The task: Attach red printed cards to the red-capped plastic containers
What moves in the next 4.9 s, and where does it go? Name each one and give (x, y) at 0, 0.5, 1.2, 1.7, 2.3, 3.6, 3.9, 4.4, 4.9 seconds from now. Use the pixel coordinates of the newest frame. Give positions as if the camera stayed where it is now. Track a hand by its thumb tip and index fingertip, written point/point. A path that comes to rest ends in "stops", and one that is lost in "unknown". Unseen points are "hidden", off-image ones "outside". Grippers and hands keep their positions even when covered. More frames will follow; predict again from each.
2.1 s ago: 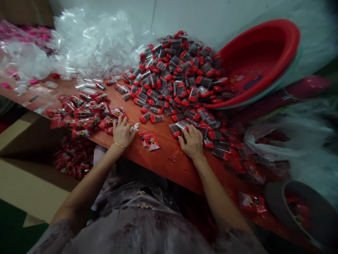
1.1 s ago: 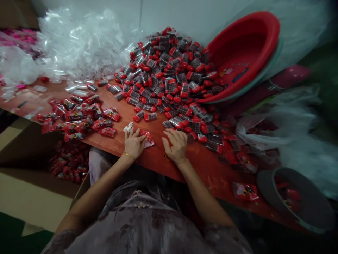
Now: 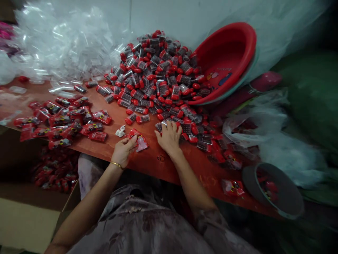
red printed card sleeve: (138, 140) (142, 146) (150, 152) (152, 155) (161, 152) (175, 152) (173, 155) (165, 155) (158, 149)
red-capped plastic container: (161, 128) (170, 156) (168, 172) (161, 170) (163, 160) (188, 161) (190, 161) (173, 171) (171, 168)
left hand: (138, 136)/(136, 138) (145, 144)/(142, 146) (151, 149)/(149, 149) (153, 155)/(153, 152) (157, 157)/(153, 154) (175, 149)/(170, 152) (170, 150)/(169, 154) (167, 145)/(162, 149) (159, 142)/(155, 145)
right hand: (157, 132)/(159, 126) (182, 158)/(185, 151) (170, 174)/(162, 171) (163, 167)/(159, 172) (164, 161)/(159, 161) (177, 160)/(181, 160) (177, 157)/(181, 159) (170, 164)/(169, 164) unknown

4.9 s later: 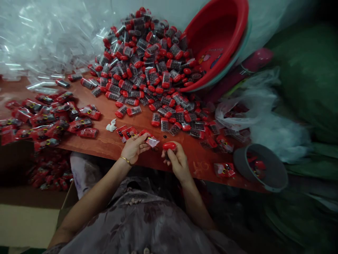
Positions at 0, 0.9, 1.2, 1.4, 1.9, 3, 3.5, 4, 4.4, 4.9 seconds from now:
red-capped plastic container: (164, 157) (162, 154) (160, 151) (158, 147) (152, 145) hidden hidden hidden hidden hidden
red printed card sleeve: (132, 133) (132, 133) (132, 133) (132, 133) (132, 133) (132, 133) (134, 135) (135, 131) (140, 135) (136, 133)
red-capped plastic container: hidden hidden hidden hidden hidden (161, 128) (159, 135) stops
left hand: (150, 133)/(147, 136) (157, 144)/(155, 142) (158, 146)/(157, 147) (156, 145)/(157, 148) (154, 143)/(153, 145) (34, 160)/(52, 155) (135, 137)/(135, 131) (137, 135)/(139, 129) (143, 136)/(142, 136) (138, 132)/(135, 135)

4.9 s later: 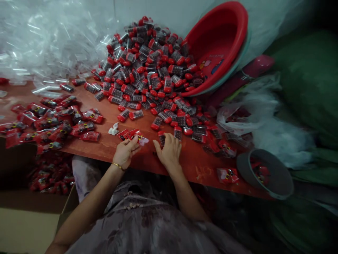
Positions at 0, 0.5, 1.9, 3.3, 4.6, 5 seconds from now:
red-capped plastic container: (162, 139) (163, 147) (151, 148) hidden hidden hidden
red printed card sleeve: hidden hidden (129, 139) (129, 139) (142, 141) (140, 138)
red-capped plastic container: (178, 133) (178, 133) (178, 133) (161, 138) (165, 139) (165, 138)
left hand: (140, 137)/(137, 139) (139, 140)/(136, 144) (151, 143)/(150, 145) (110, 144)/(109, 140) (144, 142)/(143, 142) (141, 135)/(139, 138)
right hand: (155, 140)/(161, 135) (163, 150)/(165, 146) (153, 153)/(154, 151) (158, 144)/(160, 136) (149, 142)/(145, 147) (166, 140)/(169, 137)

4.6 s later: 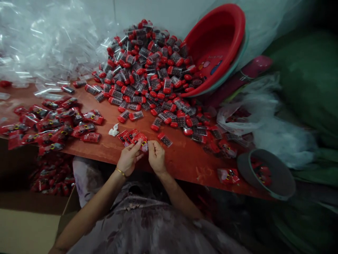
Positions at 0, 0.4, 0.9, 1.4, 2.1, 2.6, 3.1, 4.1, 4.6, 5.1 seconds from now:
red printed card sleeve: (142, 142) (139, 139) (141, 144) (142, 143) (135, 142) (121, 142) hidden hidden hidden hidden
red-capped plastic container: (165, 140) (165, 139) (157, 156) (155, 151) (146, 149) (121, 142) hidden hidden hidden hidden
red printed card sleeve: hidden hidden hidden hidden hidden (134, 139) (134, 139) (142, 137) (142, 140) (148, 142)
left hand: (144, 142)/(143, 143) (141, 136)/(139, 139) (144, 142)/(143, 145) (145, 143)/(143, 144) (149, 146)/(151, 147) (127, 150)/(131, 153) (108, 143)/(107, 141) (141, 140)/(139, 135) (144, 139)/(139, 143) (149, 143)/(145, 147)
right hand: (149, 142)/(145, 147) (166, 141)/(169, 138) (158, 159)/(158, 158) (153, 154)/(153, 153) (148, 155)/(145, 152) (139, 148)/(147, 134) (169, 135)/(173, 127) (147, 138)/(142, 144) (174, 138)/(167, 134) (170, 139)/(169, 132)

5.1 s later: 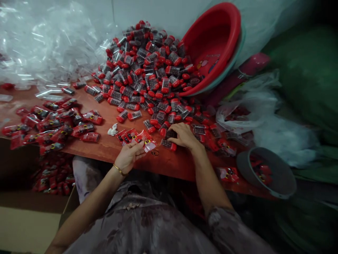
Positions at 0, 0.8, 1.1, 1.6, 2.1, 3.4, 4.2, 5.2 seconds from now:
red printed card sleeve: (146, 141) (141, 145) (143, 145) (151, 145) (164, 144) (150, 148) (130, 144) (135, 145)
red-capped plastic container: (169, 145) (154, 156) (155, 156) (156, 150) (164, 146) hidden (150, 145) (145, 158)
left hand: (146, 142)/(142, 146) (141, 145)/(139, 146) (146, 148)/(142, 146) (139, 139)/(143, 146) (157, 145)/(160, 136) (147, 157)/(146, 149) (126, 143)/(124, 148) (138, 150)/(138, 148)
right hand: (169, 138)/(168, 131) (155, 163)/(153, 152) (154, 160)/(154, 149) (153, 153)/(156, 143) (172, 145)/(173, 142) (156, 146)/(155, 148) (151, 148)/(153, 141) (150, 155)/(146, 160)

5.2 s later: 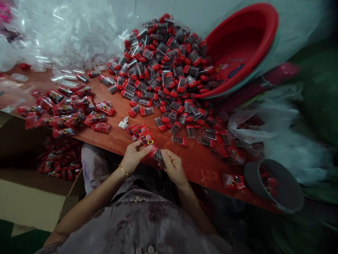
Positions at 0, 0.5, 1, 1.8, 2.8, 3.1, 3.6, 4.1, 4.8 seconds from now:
red-capped plastic container: (156, 154) (153, 148) (147, 142) hidden hidden hidden hidden hidden hidden
red printed card sleeve: (136, 132) (136, 132) (136, 132) (136, 132) (148, 135) (148, 133) (140, 146) (155, 143) (156, 140)
red-capped plastic container: (180, 140) (180, 140) (180, 140) (177, 140) (176, 141) (176, 140) (176, 140) (176, 140) (167, 154)
left hand: (153, 145)/(151, 143) (154, 142)/(153, 144) (153, 146)/(152, 149) (138, 138)/(138, 134) (149, 134)/(149, 130) (152, 138)/(148, 129) (156, 142)/(155, 147) (153, 138)/(147, 142) (155, 137)/(150, 140)
right hand: (162, 152)/(156, 156) (157, 147)/(152, 151) (149, 151)/(153, 151) (170, 143)/(172, 138) (164, 143)/(163, 137) (156, 137)/(151, 140) (157, 143)/(155, 150) (184, 140)/(185, 144) (171, 153)/(169, 152)

